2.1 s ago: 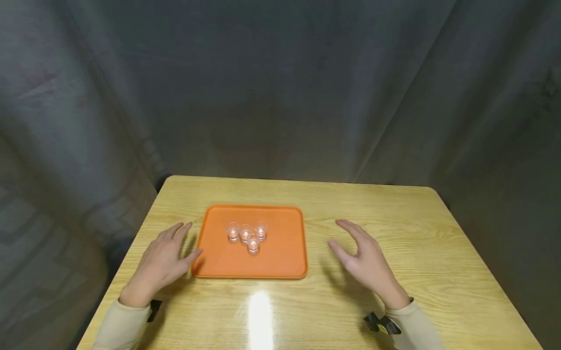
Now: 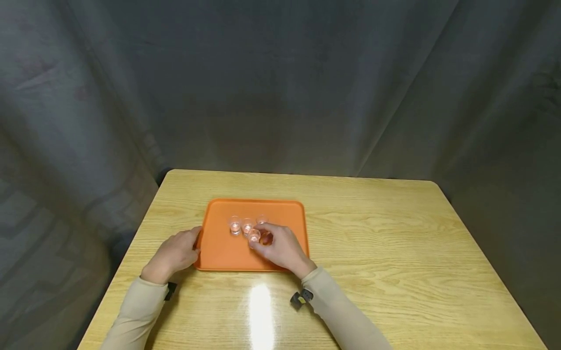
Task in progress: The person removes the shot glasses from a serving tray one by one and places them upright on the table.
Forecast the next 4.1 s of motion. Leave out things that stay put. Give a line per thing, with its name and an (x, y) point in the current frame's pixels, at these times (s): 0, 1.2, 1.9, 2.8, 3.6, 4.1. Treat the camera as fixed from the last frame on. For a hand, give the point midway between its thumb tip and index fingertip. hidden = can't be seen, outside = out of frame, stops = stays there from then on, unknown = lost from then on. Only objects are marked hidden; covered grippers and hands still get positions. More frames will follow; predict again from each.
clear shot glass: (254, 237) (267, 239) (287, 235) (325, 227) (355, 225) (364, 224)
right hand: (253, 239) (268, 240) (288, 232) (329, 222) (363, 220) (373, 220)

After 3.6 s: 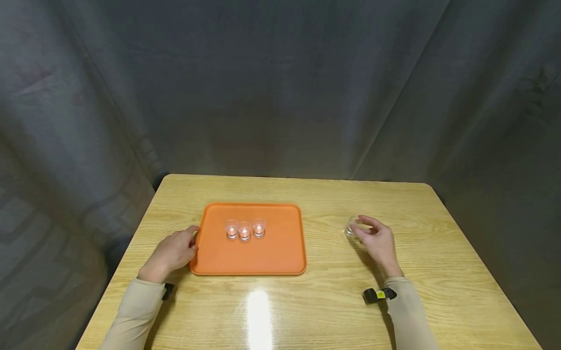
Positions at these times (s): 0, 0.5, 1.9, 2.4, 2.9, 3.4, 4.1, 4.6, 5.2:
right hand: (359, 222) (369, 222) (366, 217) (337, 218) (318, 219) (302, 220) (278, 226) (263, 226) (260, 227)

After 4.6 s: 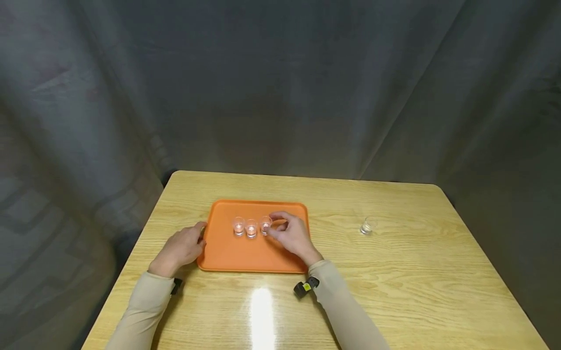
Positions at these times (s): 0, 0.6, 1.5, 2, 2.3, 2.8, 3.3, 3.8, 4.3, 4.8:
clear shot glass: (266, 226) (266, 226) (271, 226) (281, 225) (287, 225) (301, 223) (315, 221) (330, 221) (344, 221) (355, 221)
right hand: (269, 224) (267, 225) (272, 225) (283, 224) (288, 221) (304, 219) (320, 217) (337, 217) (352, 216) (363, 217)

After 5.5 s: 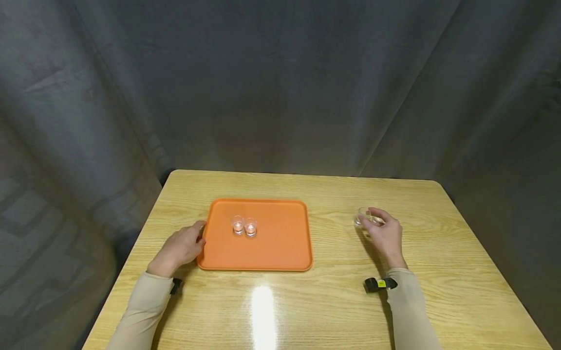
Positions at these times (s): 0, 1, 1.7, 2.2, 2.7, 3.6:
right hand: (369, 214) (370, 212) (346, 211) (327, 211) (306, 214) (272, 221)

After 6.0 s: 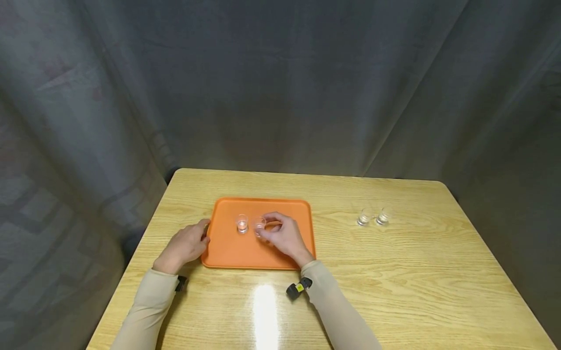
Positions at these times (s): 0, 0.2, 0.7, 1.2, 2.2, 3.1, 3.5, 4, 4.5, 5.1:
clear shot glass: (259, 227) (264, 227) (275, 226) (285, 223) (315, 221) (347, 222) (357, 222) (369, 222) (376, 224) (377, 224)
right hand: (260, 226) (264, 225) (276, 223) (286, 221) (320, 216) (353, 219) (365, 219) (379, 218) (386, 220) (387, 221)

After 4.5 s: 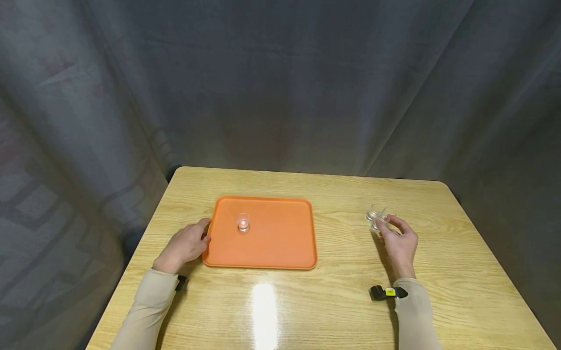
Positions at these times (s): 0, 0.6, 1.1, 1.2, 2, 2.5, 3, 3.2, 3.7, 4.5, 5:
right hand: (388, 220) (388, 221) (390, 220) (391, 220) (374, 212) (349, 210) (324, 213) (315, 213) (296, 216) (263, 219) (249, 221)

